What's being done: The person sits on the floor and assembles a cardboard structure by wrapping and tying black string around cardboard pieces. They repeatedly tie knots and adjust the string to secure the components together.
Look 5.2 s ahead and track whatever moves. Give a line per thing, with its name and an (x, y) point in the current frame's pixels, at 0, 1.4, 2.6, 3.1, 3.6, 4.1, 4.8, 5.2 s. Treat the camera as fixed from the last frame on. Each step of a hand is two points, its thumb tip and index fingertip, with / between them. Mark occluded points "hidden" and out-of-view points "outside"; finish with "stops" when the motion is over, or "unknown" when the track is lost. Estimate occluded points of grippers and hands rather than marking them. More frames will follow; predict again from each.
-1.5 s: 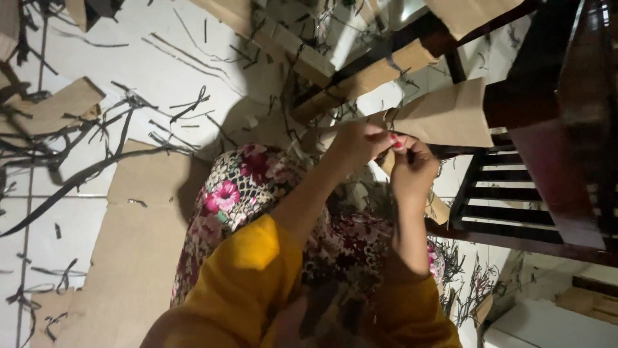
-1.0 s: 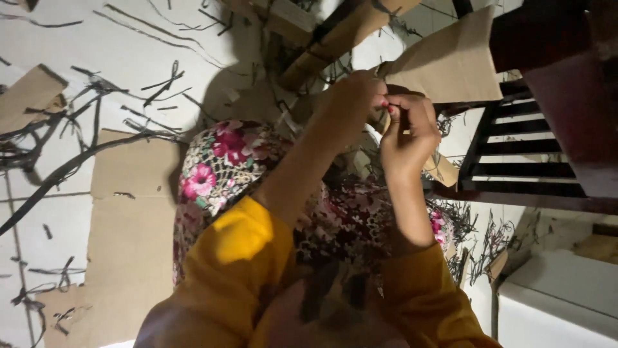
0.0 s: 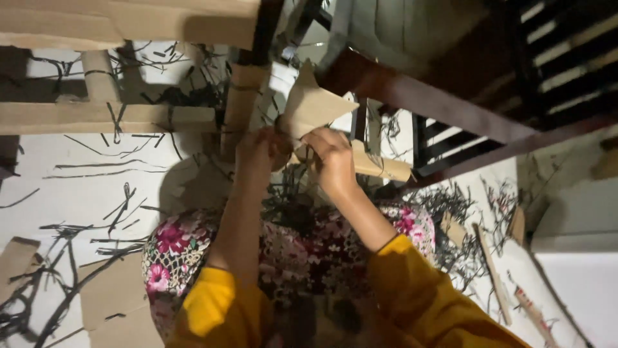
black string piece: (295, 141) (280, 132) (373, 173) (379, 170) (373, 176) (376, 175) (373, 176) (371, 175)
left hand: (269, 139)/(278, 140) (290, 141)/(287, 142) (358, 171)/(359, 166) (361, 173)/(362, 165) (356, 172)/(352, 169) (362, 176)/(359, 174) (356, 179)/(353, 173) (352, 173)/(347, 168)
right hand: (303, 147)/(303, 139) (288, 124)/(285, 114) (367, 174)/(366, 167) (364, 171)/(366, 171) (366, 177)/(361, 174) (363, 174)/(362, 177) (359, 176)/(359, 175) (363, 173)/(365, 171)

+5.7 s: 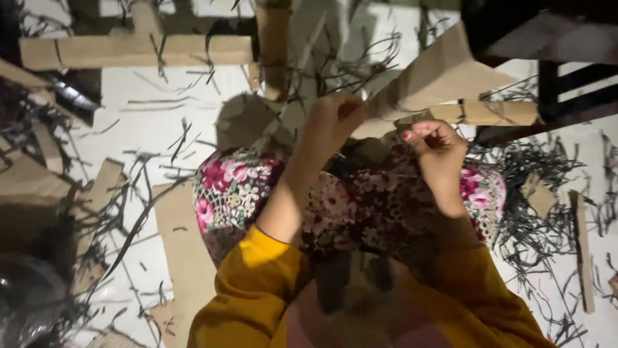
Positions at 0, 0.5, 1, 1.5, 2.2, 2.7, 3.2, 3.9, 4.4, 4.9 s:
black string piece: hidden hidden hidden (319, 143) (353, 126) (384, 127) (403, 148) (456, 139) (481, 113) (502, 101)
left hand: (366, 106)/(364, 107) (318, 139)/(317, 134) (311, 132)/(308, 131) (306, 132)/(305, 140) (352, 119)/(349, 123) (375, 117)/(373, 112) (402, 141)/(401, 137) (351, 149)/(339, 154) (428, 115)/(426, 69) (444, 95)/(436, 56)
right hand: (402, 131)/(413, 127) (336, 166)/(331, 160) (316, 163)/(322, 152) (334, 147)/(333, 144) (362, 142)/(355, 147) (376, 168)/(375, 170) (408, 142)/(410, 136) (468, 142)/(467, 140) (484, 141)/(488, 136) (523, 116)/(521, 109)

